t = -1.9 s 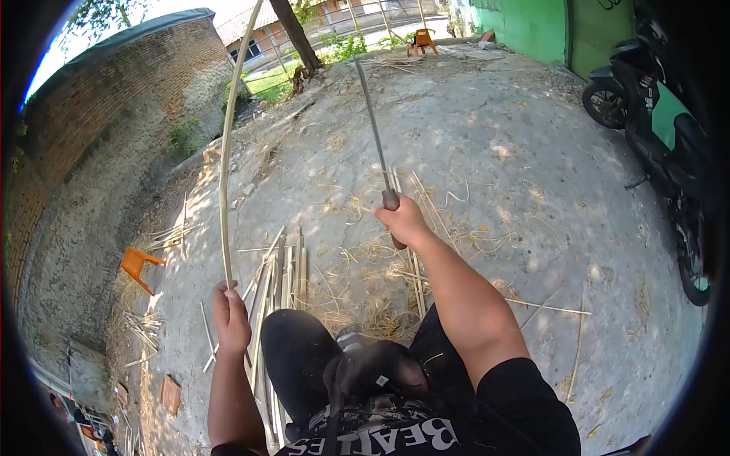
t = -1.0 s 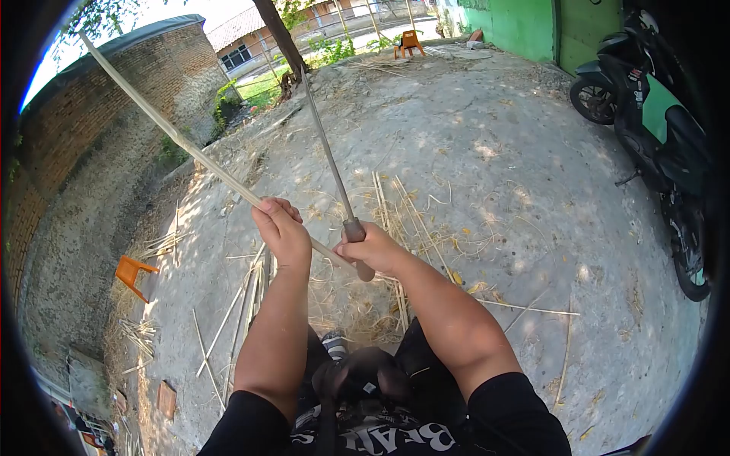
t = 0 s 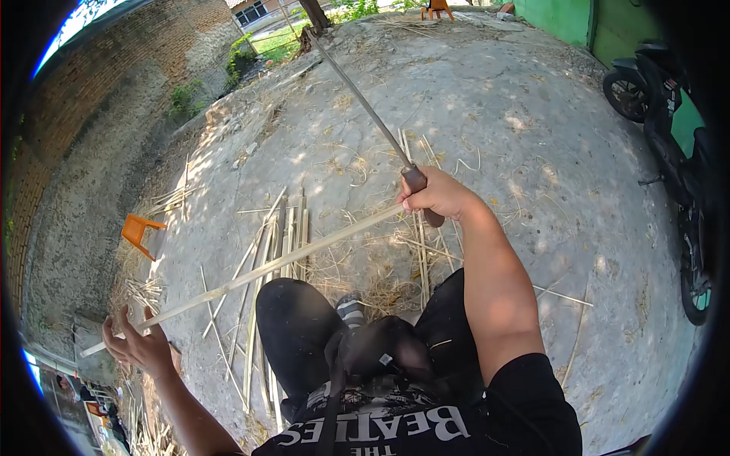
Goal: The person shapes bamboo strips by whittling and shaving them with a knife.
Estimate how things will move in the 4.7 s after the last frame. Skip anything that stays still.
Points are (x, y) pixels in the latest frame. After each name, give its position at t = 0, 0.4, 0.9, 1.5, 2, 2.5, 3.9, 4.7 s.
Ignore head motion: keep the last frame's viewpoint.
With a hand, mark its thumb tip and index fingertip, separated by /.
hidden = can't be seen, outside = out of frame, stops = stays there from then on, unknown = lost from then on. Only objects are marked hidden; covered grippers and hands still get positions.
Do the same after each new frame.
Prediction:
machete with brown handle: (384, 131) (367, 141) (313, 261) (316, 268) (311, 275) (311, 259) (314, 229) (312, 249)
long pale bamboo strip: (251, 276) (282, 265) (303, 265) (308, 284) (307, 283) (309, 281) (298, 275) (297, 278)
left hand: (137, 308)/(117, 306) (226, 348)/(223, 350) (267, 340)/(269, 356) (267, 339)/(265, 353) (268, 341)/(266, 355) (271, 339)/(268, 354) (270, 337)/(270, 356) (268, 344)/(269, 362)
right hand: (405, 204)/(409, 194) (407, 186)/(417, 176) (370, 264)/(370, 254) (374, 266)/(371, 260) (371, 265)/(368, 262) (368, 264)/(366, 259) (372, 245)/(368, 242) (379, 249)/(374, 247)

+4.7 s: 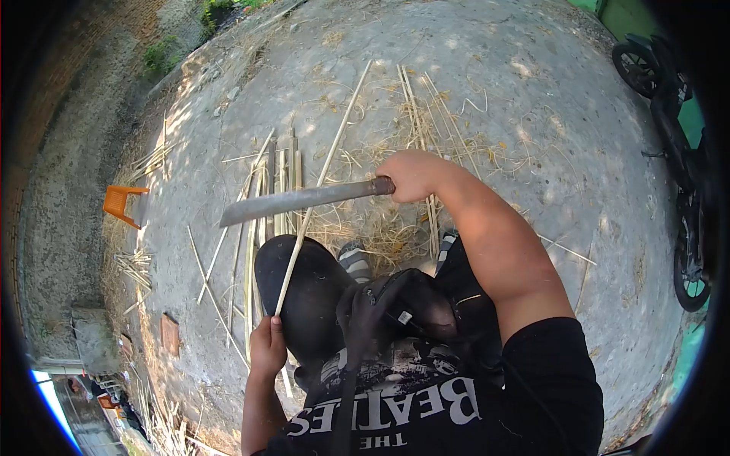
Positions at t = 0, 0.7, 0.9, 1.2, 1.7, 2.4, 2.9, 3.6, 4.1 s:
machete with brown handle: (321, 196) (328, 159) (316, 180) (321, 141) (319, 209) (342, 115) (325, 216) (330, 198) (332, 165)
left hand: (276, 316)/(278, 334) (275, 311)/(277, 328) (276, 312)/(279, 328) (277, 314)/(279, 330) (278, 316)/(280, 331) (276, 315)/(278, 331) (276, 316)/(277, 334) (271, 334)/(274, 348) (273, 334)/(275, 348)
right hand: (401, 194)/(394, 191) (401, 175)/(396, 171) (390, 196)/(384, 191) (394, 174)/(387, 170) (387, 191)/(380, 187) (407, 158)/(405, 152) (394, 198)/(383, 195) (403, 184)/(394, 180) (408, 174)/(402, 170)

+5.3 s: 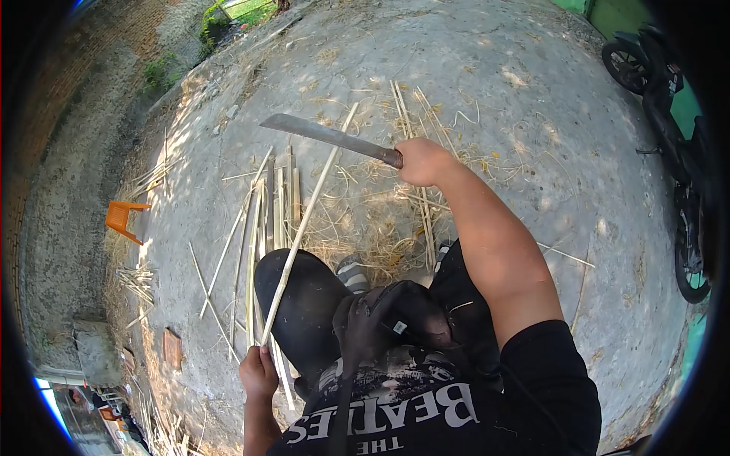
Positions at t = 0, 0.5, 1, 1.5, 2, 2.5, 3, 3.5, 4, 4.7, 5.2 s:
machete with brown handle: (343, 140) (346, 141) (320, 211) (315, 193) (310, 212) (304, 225) (338, 137) (362, 112) (332, 150) (343, 139) (319, 223)
right hand: (406, 171)/(404, 167) (404, 177)/(405, 170) (387, 197)/(382, 192) (378, 208)/(381, 196) (367, 205)/(367, 193) (366, 215)/(366, 207) (393, 165)/(399, 160) (409, 151)/(412, 148) (402, 160)/(404, 156) (407, 168)/(408, 164) (382, 198)/(378, 195)

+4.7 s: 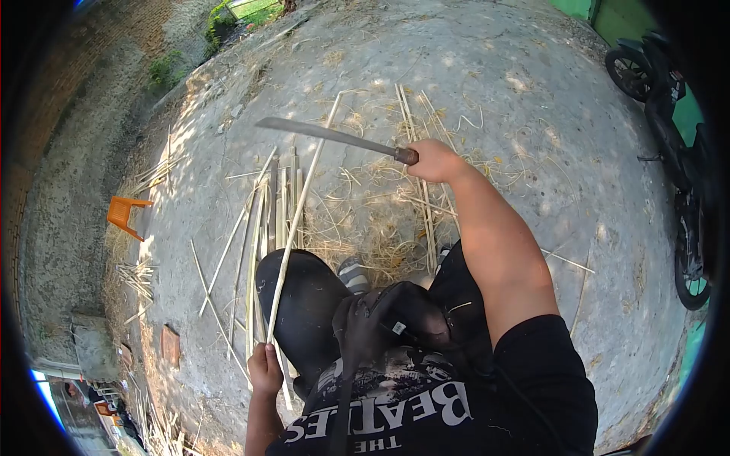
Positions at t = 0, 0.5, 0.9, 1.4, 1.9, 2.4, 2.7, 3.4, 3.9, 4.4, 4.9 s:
machete with brown handle: (349, 140) (323, 223) (328, 178) (321, 188) (330, 179) (329, 164) (316, 199) (321, 207) (334, 163) (344, 157) (326, 157)
long pale bamboo strip: (290, 242) (298, 240) (305, 247) (300, 244) (304, 247) (305, 242) (305, 237) (312, 243) (304, 238) (298, 240) (297, 232)
left hand: (269, 342)/(271, 355) (272, 332)/(273, 347) (276, 336)/(275, 348) (278, 334)/(278, 345) (279, 329)/(278, 339) stops
right hand: (412, 170)/(412, 167) (386, 199)/(382, 196) (394, 197)/(392, 191) (391, 196)/(387, 191) (397, 186)/(393, 183) (396, 182)/(393, 179) (387, 203)/(383, 198) (389, 206)/(385, 202) (402, 178)/(398, 174) (413, 170)/(411, 166) (397, 171)/(394, 166)

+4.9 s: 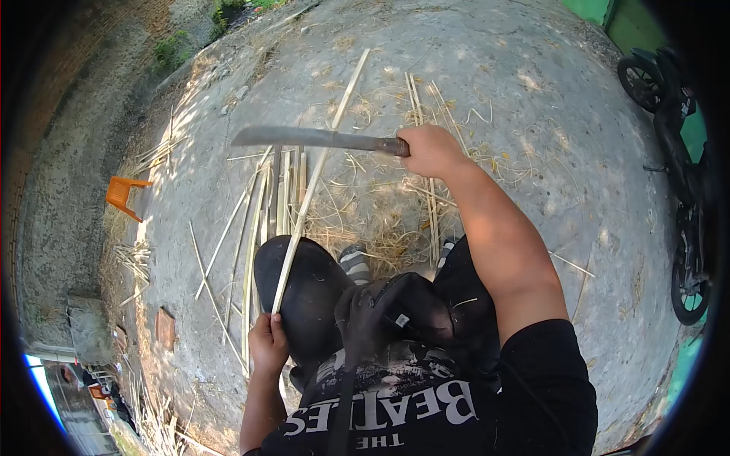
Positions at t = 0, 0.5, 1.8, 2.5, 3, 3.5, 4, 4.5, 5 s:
machete with brown handle: (335, 140) (335, 156) (339, 146) (352, 142) (327, 218) (331, 175) (350, 145) (333, 194) (330, 196)
long pale bamboo strip: (301, 217) (302, 225) (310, 231) (311, 235) (320, 234) (311, 232) (300, 238) (300, 244) (306, 238)
left hand: (276, 313)/(277, 327) (270, 326)/(282, 346) (278, 323)/(277, 338) (278, 327)/(277, 342) (278, 327)/(278, 341) (276, 332)/(277, 348) (256, 337)/(260, 353) (262, 337)/(261, 349) (268, 328)/(265, 342)
right hand: (409, 159)/(405, 154) (407, 164)/(406, 159) (404, 170)/(401, 165) (416, 163)/(412, 158) (394, 194)/(389, 190) (407, 180)/(402, 177) (420, 164)/(417, 160) (400, 180)/(398, 173) (399, 192)/(395, 186)

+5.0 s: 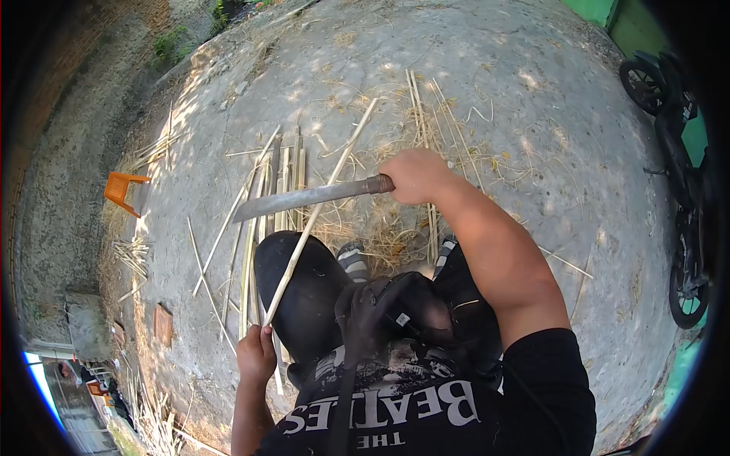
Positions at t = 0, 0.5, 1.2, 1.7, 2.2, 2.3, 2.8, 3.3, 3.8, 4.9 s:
machete with brown handle: (328, 194) (343, 151) (336, 156) (360, 124) (371, 123) (373, 124) (353, 154) (408, 74) (442, 70) (517, 292)
long pale bamboo strip: (305, 236) (299, 238) (299, 237) (297, 240) (292, 241) (293, 239) (300, 247) (254, 226) (232, 235) hidden
left hand: (265, 326)/(263, 340) (258, 332)/(258, 346) (259, 332)/(258, 345) (254, 337)/(253, 351) (251, 333)/(251, 344) (252, 332)/(253, 343) (247, 341)/(247, 353) (233, 328)/(235, 341) (234, 297)/(225, 296) (272, 319)/(277, 326)
right hand: (399, 190)/(394, 184) (411, 175)/(406, 173) (408, 179)/(404, 176) (418, 163)/(415, 157) (433, 150)/(430, 146) (431, 151)/(429, 147) (424, 158)/(421, 155) (430, 132)/(445, 132) (442, 118)/(455, 124) (502, 318)/(508, 322)

